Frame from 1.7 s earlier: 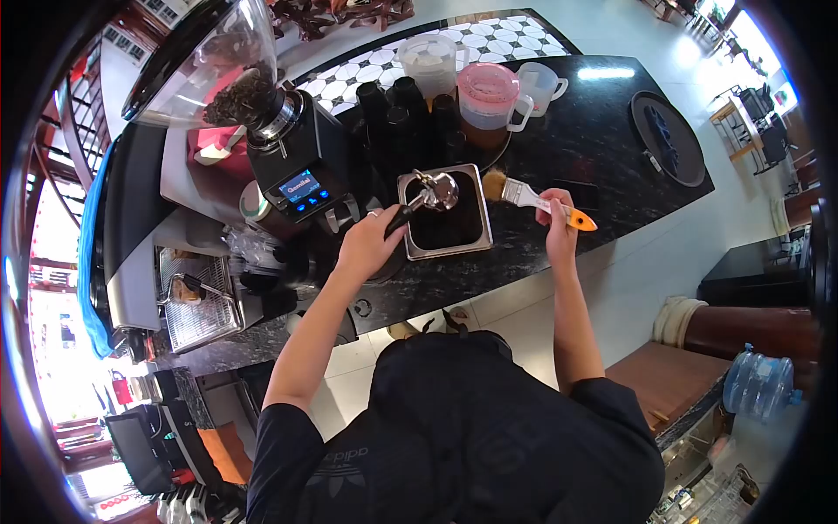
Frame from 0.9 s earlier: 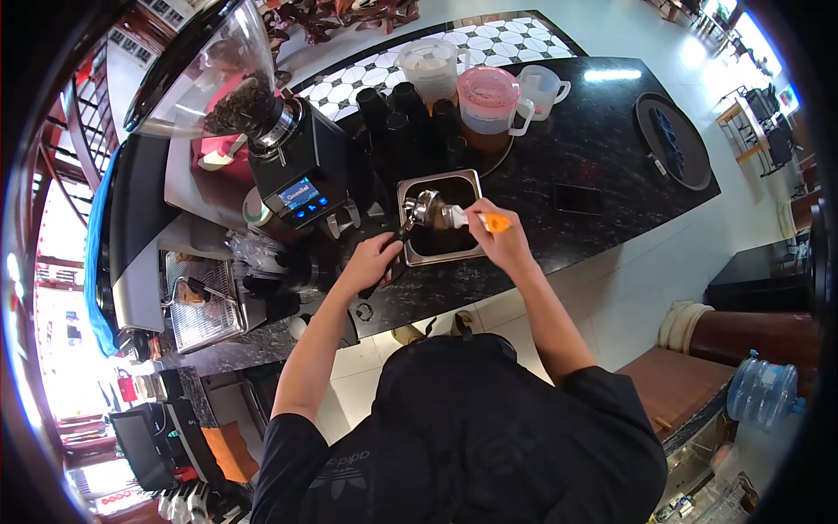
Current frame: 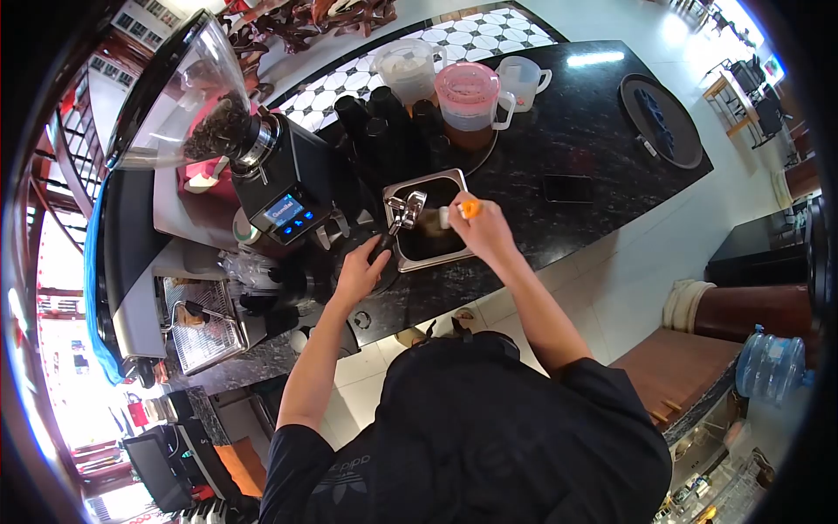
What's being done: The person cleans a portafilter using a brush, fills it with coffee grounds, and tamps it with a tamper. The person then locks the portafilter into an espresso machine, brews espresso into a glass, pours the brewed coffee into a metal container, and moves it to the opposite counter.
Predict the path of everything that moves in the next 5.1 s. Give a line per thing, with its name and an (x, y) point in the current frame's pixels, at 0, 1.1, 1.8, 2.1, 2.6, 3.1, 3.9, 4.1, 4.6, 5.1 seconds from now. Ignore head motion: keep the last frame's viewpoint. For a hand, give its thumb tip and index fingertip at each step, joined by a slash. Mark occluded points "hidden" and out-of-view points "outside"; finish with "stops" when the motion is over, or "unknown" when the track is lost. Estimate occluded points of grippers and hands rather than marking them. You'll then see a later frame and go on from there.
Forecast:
steel portafilter with black handle: (401, 220) (394, 236) (399, 229) (400, 232) (400, 241) (399, 237) (400, 243) (393, 241) (373, 254) (400, 254)
brush with orange and white handle: (452, 215) (449, 188) (444, 214) (433, 225) (436, 236) (447, 216) (443, 208) (443, 211) (446, 234) (445, 234)
left hand: (388, 256)/(381, 239) (375, 258)/(390, 265) (391, 260)/(392, 265) (392, 263)/(393, 267) (386, 268)/(401, 275) (392, 270)/(387, 264) (390, 275)/(392, 281) (386, 273)/(389, 280) (377, 289)/(394, 280) (367, 290)/(342, 259)
right hand: (453, 206)/(458, 209) (460, 171)/(454, 185) (436, 222)/(443, 217) (433, 224)/(441, 219) (429, 235)/(433, 231) (438, 218)/(451, 216) (440, 214)/(447, 211) (442, 221)/(440, 210) (462, 278)/(436, 228) (406, 306)/(414, 297)

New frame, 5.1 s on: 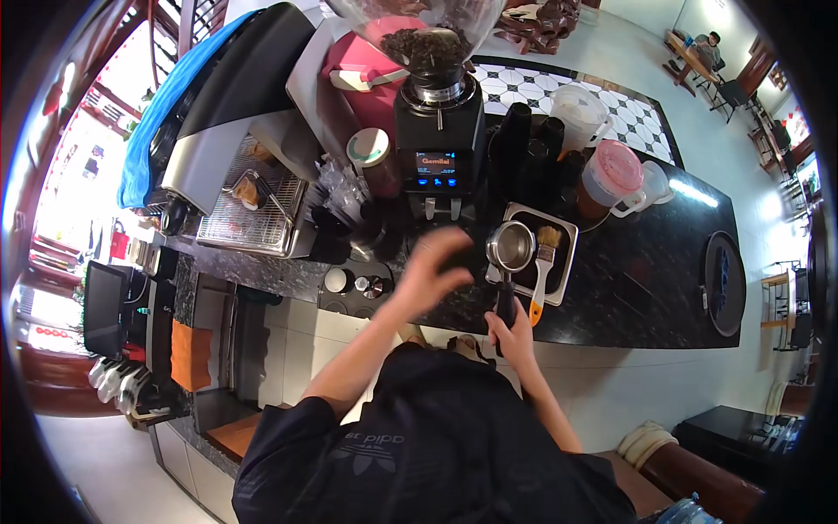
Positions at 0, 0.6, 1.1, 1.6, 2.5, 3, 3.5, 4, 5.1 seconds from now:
steel portafilter with black handle: (507, 269) (447, 247) (442, 218) stops
left hand: (468, 281)/(464, 241) (412, 205)/(380, 153) (257, 286)/(252, 277) (155, 218)/(127, 203) unknown
right hand: (486, 314)/(494, 310) (443, 289)/(455, 291) (432, 255)/(439, 263) stops

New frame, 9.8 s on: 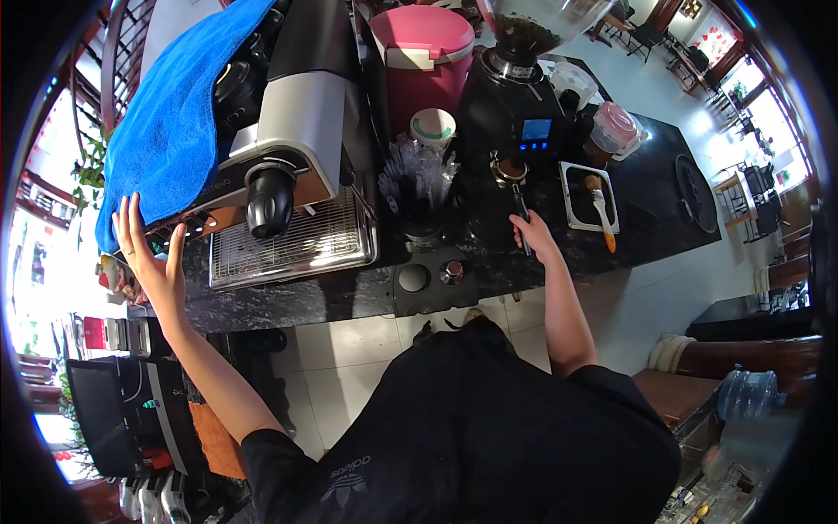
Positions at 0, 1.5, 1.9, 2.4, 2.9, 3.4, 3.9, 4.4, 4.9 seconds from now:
steel portafilter with black handle: (515, 185) (512, 199) (491, 262) (417, 339) (419, 331) stops
round black coffee distributor: (412, 278) (412, 278) (412, 278) (408, 281) (420, 278) (419, 317) stops
right hand: (511, 216)/(516, 221) (548, 259)/(538, 245) (532, 256)/(531, 256) (418, 284)/(398, 275) (432, 291)/(410, 266) (436, 325)/(407, 309) (434, 322)/(403, 311) (427, 326)/(412, 309) (418, 320)/(411, 308)

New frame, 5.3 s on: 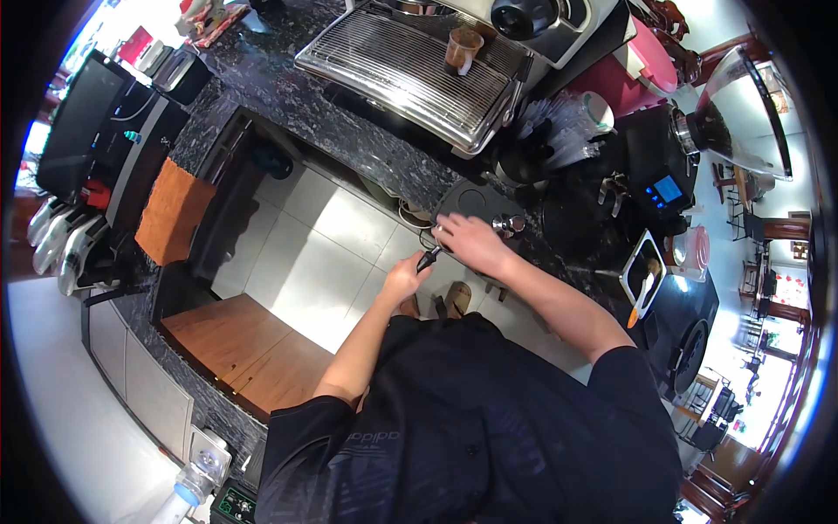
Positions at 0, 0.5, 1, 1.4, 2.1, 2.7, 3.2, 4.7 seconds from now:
round black coffee distributor: (448, 238) (448, 234) (449, 238) (450, 237) (451, 237) (448, 233) (451, 234) (473, 202)
chrome coffee tamper: (508, 225) (508, 225) (508, 225) (508, 225) (508, 225) (508, 225) (508, 225) (454, 236)
right hand: (449, 250)/(444, 224) (455, 251)/(456, 223) (448, 248)/(453, 222) (449, 253)/(446, 219) (450, 249)/(449, 215) (448, 254)/(455, 223) (461, 251)/(457, 217) (458, 244)/(459, 232)

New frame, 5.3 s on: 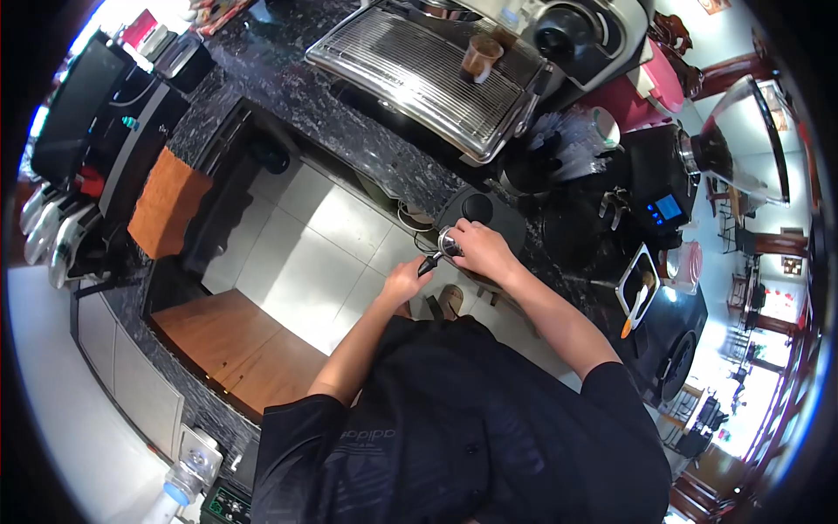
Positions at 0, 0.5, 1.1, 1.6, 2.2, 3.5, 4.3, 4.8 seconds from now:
steel portafilter with black handle: (437, 255) (439, 256) (438, 256) (438, 253) (440, 253) (447, 158) (425, 165) (463, 214)
chrome coffee tamper: (450, 242) (449, 238) (448, 237) (454, 241) (493, 239) (515, 232) stops
left hand: (431, 273)/(423, 266) (432, 274)/(424, 267) (432, 275)/(423, 264) (430, 273)/(424, 258) (429, 275)/(423, 261) (405, 194)/(410, 159) outside outside
right hand: (457, 255)/(453, 238) (458, 247)/(455, 240) (456, 247)/(452, 240) (466, 250)/(458, 241) (493, 247)/(508, 238) (410, 168)/(396, 161) (390, 171)/(388, 173) (432, 223)/(430, 227)

